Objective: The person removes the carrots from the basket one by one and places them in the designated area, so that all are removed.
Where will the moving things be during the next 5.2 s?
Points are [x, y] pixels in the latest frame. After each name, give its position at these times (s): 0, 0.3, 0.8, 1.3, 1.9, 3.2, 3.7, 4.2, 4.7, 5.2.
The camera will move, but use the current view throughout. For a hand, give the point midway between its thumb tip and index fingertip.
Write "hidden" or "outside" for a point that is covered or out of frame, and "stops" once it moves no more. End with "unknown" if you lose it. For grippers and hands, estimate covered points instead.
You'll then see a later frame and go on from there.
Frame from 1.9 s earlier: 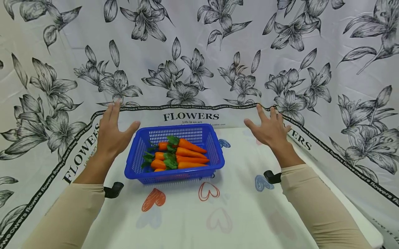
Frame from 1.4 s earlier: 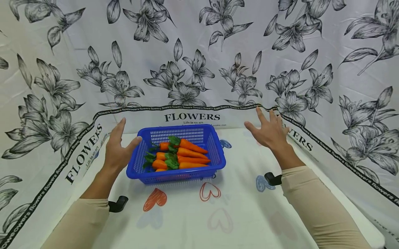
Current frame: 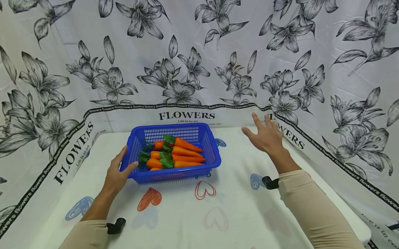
orange carrot with green leaves: [185, 145] [185, 145] [185, 145] [185, 145] [185, 145] [185, 145] [185, 145] [184, 143] [185, 141] [186, 119]
left hand: [125, 155] [125, 157] [127, 159] [128, 163] stops
right hand: [246, 120] [244, 122] [241, 122] [230, 115] [212, 99] [175, 123] [174, 134] [175, 142] [175, 138] [179, 114]

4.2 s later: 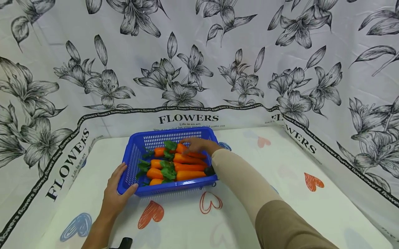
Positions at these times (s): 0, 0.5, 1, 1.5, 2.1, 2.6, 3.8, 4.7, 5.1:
orange carrot with green leaves: [186, 150] [187, 148] [187, 126] [196, 117] [219, 104] [239, 93] [232, 124] [226, 137] [226, 141]
right hand: [176, 149] [177, 145] [180, 121] [191, 109] [220, 94] [240, 85] [230, 118] [224, 134] [223, 138]

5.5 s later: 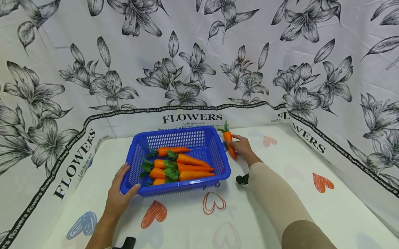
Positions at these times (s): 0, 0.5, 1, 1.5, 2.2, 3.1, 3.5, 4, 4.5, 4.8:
right hand: [226, 139] [225, 141] [225, 140] [228, 142] [227, 141] [235, 127] [243, 121] [251, 121] [248, 112] [241, 104]

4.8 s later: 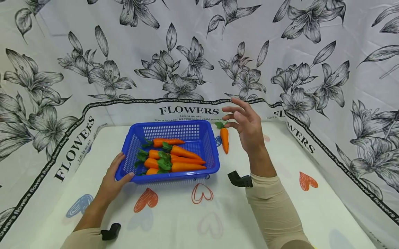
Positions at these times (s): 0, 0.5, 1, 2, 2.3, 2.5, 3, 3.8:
right hand: [231, 107] [206, 106] [184, 117] [172, 133] [170, 140] [171, 144] [176, 151] [175, 148]

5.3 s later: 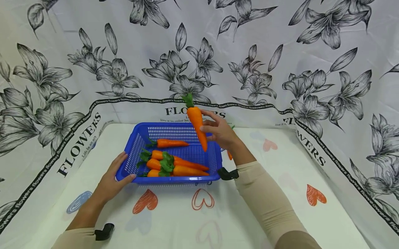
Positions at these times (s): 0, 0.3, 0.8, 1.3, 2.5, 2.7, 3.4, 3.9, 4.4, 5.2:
orange carrot with green leaves: [198, 124] [202, 127] [209, 128] [216, 129] [248, 116] [253, 114] [254, 119] [250, 126] [246, 133] [244, 141]
right hand: [196, 119] [200, 120] [208, 122] [214, 123] [247, 115] [251, 114] [252, 118] [247, 125] [243, 132] [240, 140]

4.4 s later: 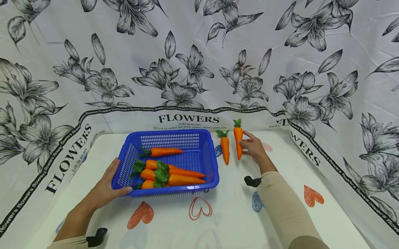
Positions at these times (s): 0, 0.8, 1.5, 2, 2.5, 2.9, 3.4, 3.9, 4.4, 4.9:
orange carrot with green leaves: [238, 140] [237, 148] stops
right hand: [237, 136] [235, 144] [234, 145] [236, 145] [246, 135] [250, 128] [239, 119] [204, 116] [182, 121] [173, 129]

